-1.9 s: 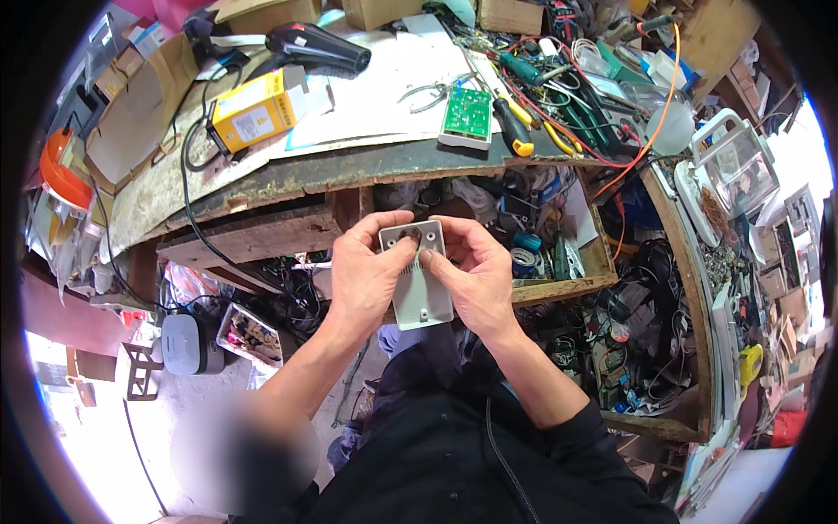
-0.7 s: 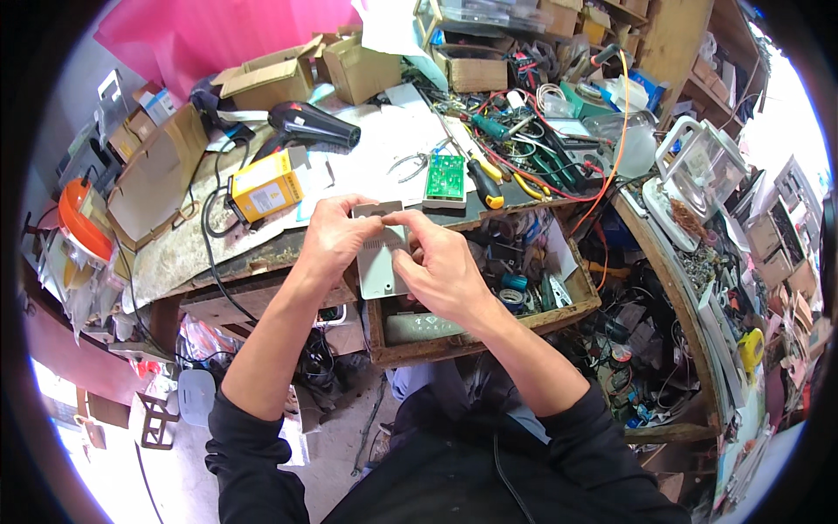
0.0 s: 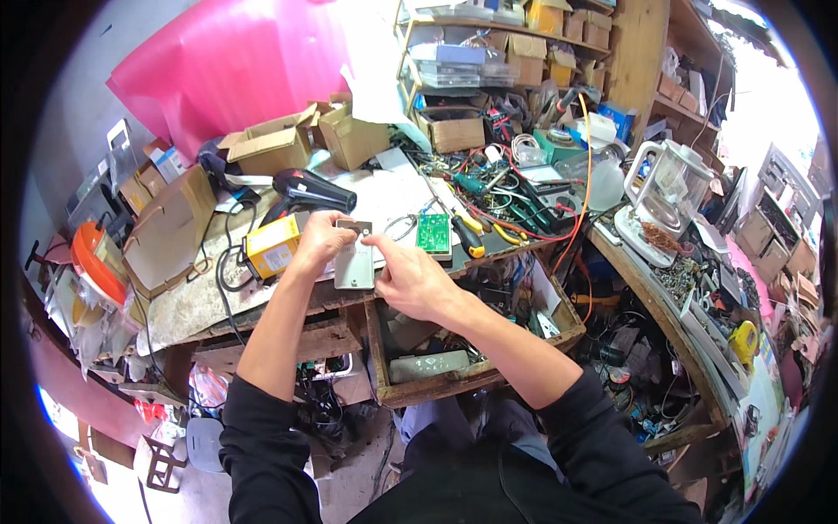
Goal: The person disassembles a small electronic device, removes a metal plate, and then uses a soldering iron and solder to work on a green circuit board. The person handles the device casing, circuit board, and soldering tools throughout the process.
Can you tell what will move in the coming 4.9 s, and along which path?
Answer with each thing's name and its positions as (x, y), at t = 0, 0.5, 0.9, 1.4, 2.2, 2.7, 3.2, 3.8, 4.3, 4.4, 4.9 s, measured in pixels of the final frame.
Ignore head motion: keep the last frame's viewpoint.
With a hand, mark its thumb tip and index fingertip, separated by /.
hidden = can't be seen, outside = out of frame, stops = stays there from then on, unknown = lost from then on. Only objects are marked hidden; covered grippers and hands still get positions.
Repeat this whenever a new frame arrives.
small metal contact plate: hidden hidden (354, 226) (380, 207) (410, 210) stops
left hand: (353, 235)/(354, 228) (349, 236)/(347, 225) (347, 232)/(345, 221) (384, 212)/(383, 202) (407, 213)/(407, 193) (416, 220)/(409, 199) (410, 224)/(405, 197) (403, 224)/(402, 200) (416, 226)/(409, 205) stops
right hand: (385, 275)/(371, 239) (471, 322)/(463, 297) (480, 336)/(474, 321) (477, 338)/(473, 327) (477, 340)/(474, 330) (473, 344)/(471, 333) (466, 309)/(459, 304) (437, 215)/(428, 203) (433, 208)/(430, 201) stops

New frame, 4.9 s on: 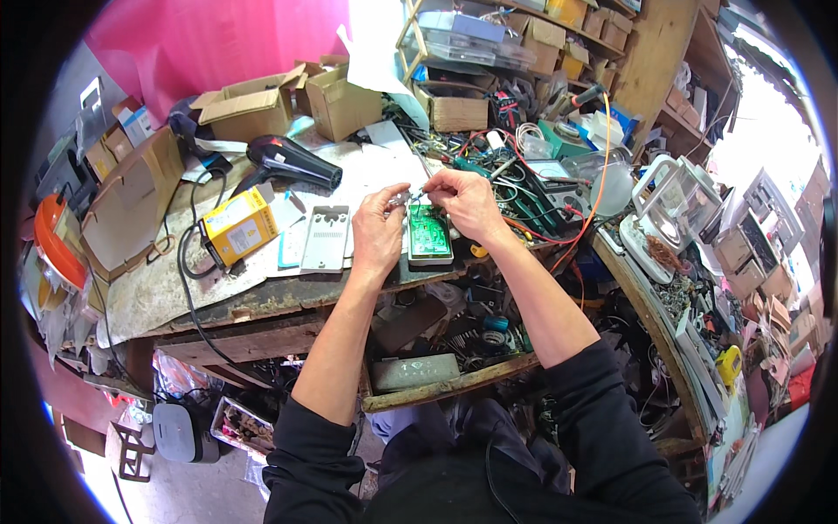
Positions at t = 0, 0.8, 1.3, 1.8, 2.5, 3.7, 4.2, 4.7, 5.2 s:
small round flux tin: hidden hidden hidden hidden hidden (413, 200) (389, 193) (398, 187) (381, 187)
round white tin lid: hidden hidden hidden hidden hidden (416, 189) (388, 181) (409, 162) (409, 176)
left hand: (402, 210)/(406, 188) (412, 205)/(405, 190) (404, 202)/(399, 191) (403, 209)/(397, 200) (401, 202)/(401, 203) (426, 213)/(407, 178) (408, 199)/(375, 170) (409, 201)/(378, 170) (398, 199)/(365, 174)
right hand: (434, 195)/(429, 190) (427, 199)/(427, 193) (432, 193)/(424, 183) (542, 127)/(557, 121) (561, 127)/(575, 122) (406, 202)/(419, 183) (395, 191)/(404, 189) (408, 143)/(418, 155) (467, 196)/(466, 192)

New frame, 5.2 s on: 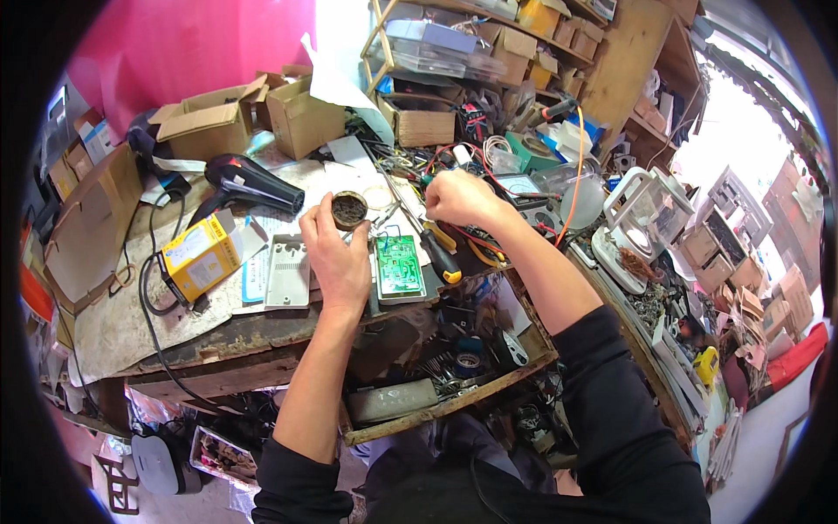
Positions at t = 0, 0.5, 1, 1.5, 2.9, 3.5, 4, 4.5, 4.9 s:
small yellow lighter-like tool: hidden hidden hidden (451, 275) (349, 225) (359, 226) stops
left hand: (366, 222)/(331, 196) (356, 218)/(324, 198) (357, 204)/(329, 184) (369, 191)/(348, 170) (352, 227)/(344, 206) (357, 234)/(342, 202) stops
right hand: (437, 215)/(435, 211) (430, 212)/(436, 208) (461, 234)/(460, 230) (454, 247)/(458, 244) (379, 172)/(382, 170) (365, 177)/(372, 173) (366, 176)/(373, 171) (367, 177)/(373, 171) (371, 170)/(379, 169)

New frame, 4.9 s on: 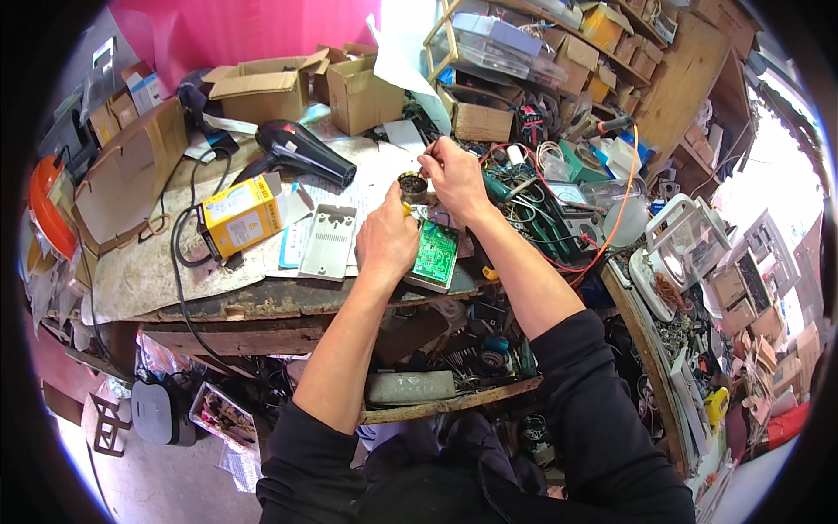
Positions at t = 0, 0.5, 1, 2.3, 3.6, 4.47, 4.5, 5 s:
thin metal rod tool: (427, 156) (442, 158) (462, 182) stops
left hand: (404, 217)/(395, 185) (411, 213)/(407, 200) (423, 214)/(413, 207) (416, 213)/(414, 206) (413, 207)/(412, 201) (420, 214)/(416, 208) (420, 214)/(416, 208) (412, 211)/(416, 204)
right hand: (424, 157)/(432, 157) (439, 146)/(448, 157) (459, 170)/(459, 177) (463, 175)/(461, 179) stops

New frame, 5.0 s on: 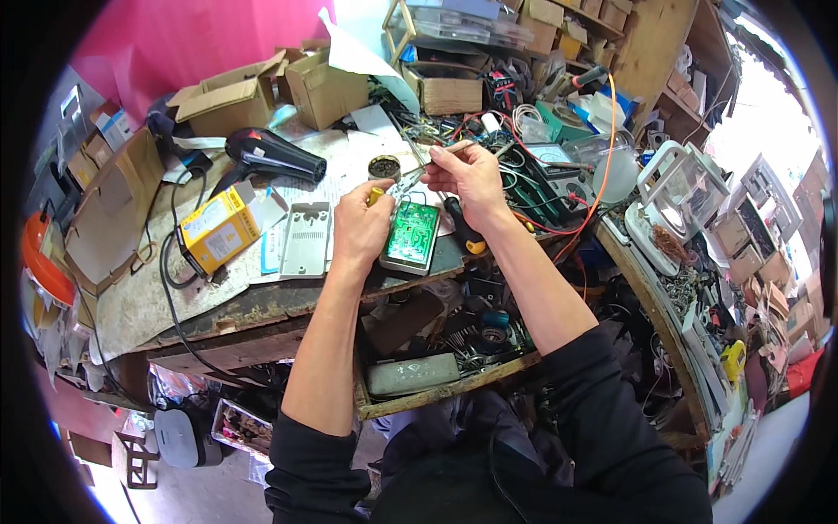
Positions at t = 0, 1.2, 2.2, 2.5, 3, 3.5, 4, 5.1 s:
left hand: (386, 196)/(391, 188) (385, 200)/(387, 183) (389, 202)/(387, 172) (387, 202)/(385, 174) (393, 205)/(392, 181) (403, 206)/(399, 185) (399, 199)/(395, 189) (395, 196)/(394, 178)

